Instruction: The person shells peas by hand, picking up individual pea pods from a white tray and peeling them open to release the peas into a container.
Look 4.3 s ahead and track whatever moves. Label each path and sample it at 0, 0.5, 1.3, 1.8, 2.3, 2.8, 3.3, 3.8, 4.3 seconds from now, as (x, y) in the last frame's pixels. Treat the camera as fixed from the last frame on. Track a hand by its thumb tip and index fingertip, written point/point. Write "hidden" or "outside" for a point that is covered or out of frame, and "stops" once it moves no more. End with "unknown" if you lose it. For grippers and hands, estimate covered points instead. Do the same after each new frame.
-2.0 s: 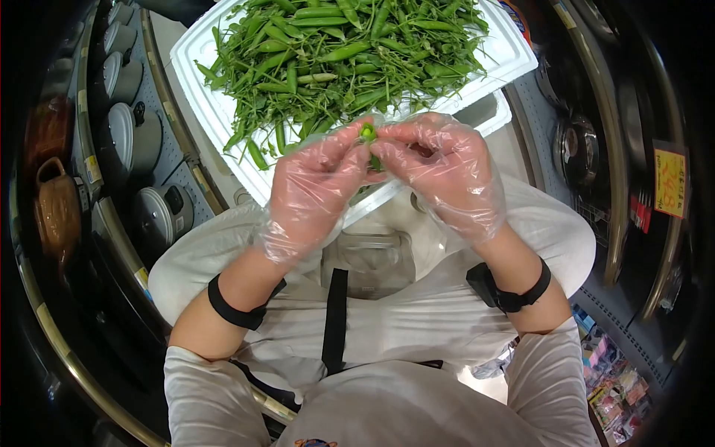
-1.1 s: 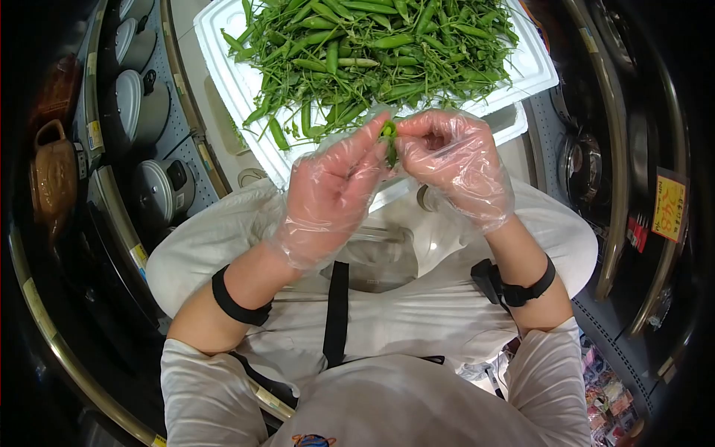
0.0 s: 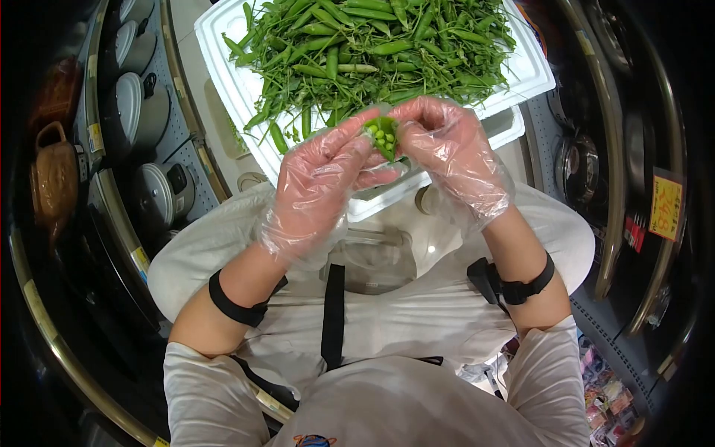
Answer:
green pea pod: (382, 136) (352, 135) (346, 147) (339, 151) (324, 151) (323, 127) (194, 97) (173, 110) (196, 114)
shelled green peas: (382, 137) (371, 143) (350, 154) (341, 145) (333, 137) (326, 130) (262, 121) (225, 119) (202, 118)
left hand: (363, 140)/(374, 116) (359, 139)/(360, 118) (324, 137)/(350, 122) (319, 131)/(344, 119) (315, 136)/(342, 123) (311, 117)/(325, 103) (196, 101)/(206, 91) (173, 118)/(172, 106) (184, 125)/(188, 111)
right hand: (398, 131)/(390, 124) (372, 152)/(366, 137) (386, 158)/(359, 140) (358, 157)/(336, 139) (323, 167)/(310, 148) (338, 131)/(333, 115) (200, 107)/(209, 96) (173, 112)/(173, 115) (201, 111)/(200, 116)

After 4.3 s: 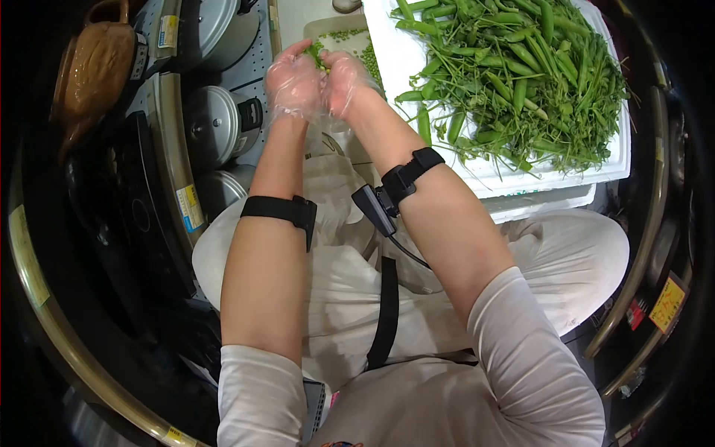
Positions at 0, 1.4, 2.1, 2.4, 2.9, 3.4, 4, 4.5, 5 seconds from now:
green pea pod: (315, 53) (295, 41) (526, 111) (570, 198) (574, 193) (577, 190) (575, 215) (580, 223) (580, 215)
shelled green peas: (321, 60) (323, 44) hidden hidden hidden hidden hidden hidden hidden
left hand: (302, 58)/(308, 45) (278, 41)/(281, 25) (536, 126)/(523, 78) (569, 218)/(572, 178) (571, 210)/(577, 179) (578, 215)/(567, 207) (572, 224)/(567, 213) (580, 217)/(569, 213) (540, 223)/(536, 221)
right hand: (321, 51)/(313, 57) (324, 55)/(326, 49) (576, 161)/(571, 135) (563, 220)/(570, 189) (566, 198)/(563, 186) (566, 193)/(567, 191) (571, 229)/(567, 227) (588, 228)/(578, 229) (591, 222)/(584, 219)

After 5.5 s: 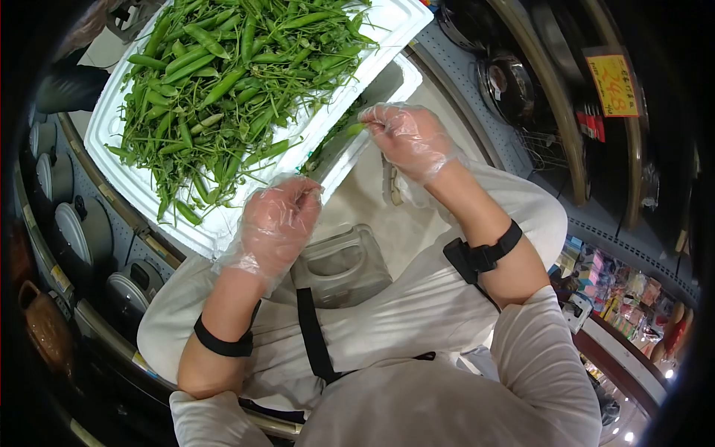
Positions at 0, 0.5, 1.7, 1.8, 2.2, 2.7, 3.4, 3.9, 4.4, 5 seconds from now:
green pea pod: hidden hidden hidden hidden hidden hidden hidden (224, 121) (277, 155) (291, 158)
left hand: (314, 196)/(312, 192) (270, 171)/(269, 155) (275, 165)/(267, 146) (275, 166)/(265, 148) (256, 147)/(248, 133) (187, 128)/(190, 113) (150, 140)/(149, 115) (227, 159)/(216, 125) (261, 176)/(243, 147) (290, 176)/(282, 153)
right hand: (373, 125)/(369, 123) (372, 134)/(370, 128) (382, 159)/(383, 161) (384, 160)/(383, 164) (367, 171)/(360, 164) (361, 172)/(354, 167) (355, 182)/(349, 183) (330, 178)/(325, 108) (321, 154)/(310, 120) (323, 165)/(319, 153)

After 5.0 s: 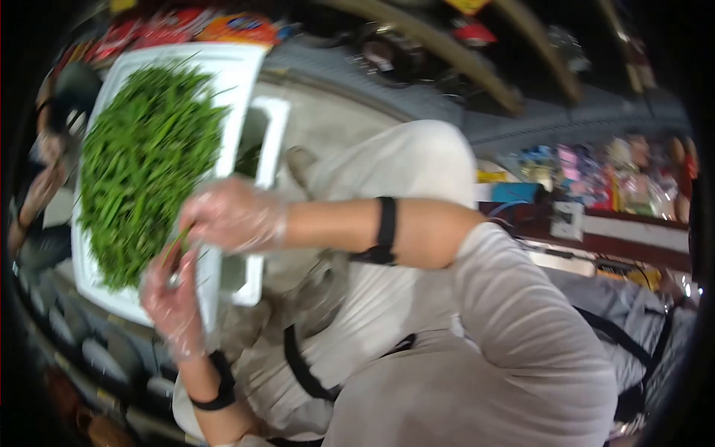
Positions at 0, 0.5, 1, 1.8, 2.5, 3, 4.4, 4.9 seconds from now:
green pea pod: (178, 244) (180, 251) hidden hidden hidden (162, 250) (160, 236) (157, 241)
left hand: (188, 254)/(176, 242) (183, 251)/(176, 236) (185, 255)/(179, 240) (194, 256)/(189, 241) (174, 252)/(166, 236) (143, 252)/(145, 231) (135, 241)/(143, 218) (134, 246)/(141, 222)
right hand: (193, 238)/(190, 231) (196, 241)/(195, 228) (197, 245)/(196, 235) (210, 246)/(209, 237) (183, 248)/(187, 235) (178, 245)/(182, 227) (238, 173)/(239, 170) (236, 168)/(234, 168)

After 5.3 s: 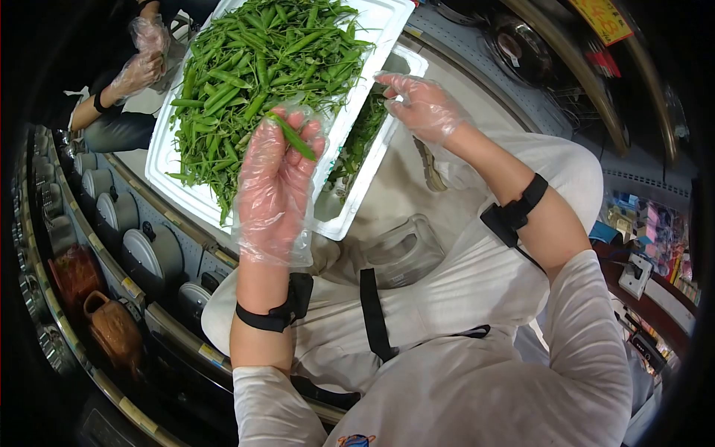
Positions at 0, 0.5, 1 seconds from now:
green pea pod: (292, 135) (314, 149) (308, 161)
left hand: (265, 130)/(281, 113) (298, 145)/(304, 132) (292, 157)/(293, 147)
right hand: (393, 98)/(380, 81) (331, 126)/(325, 126) (312, 143)/(308, 147)

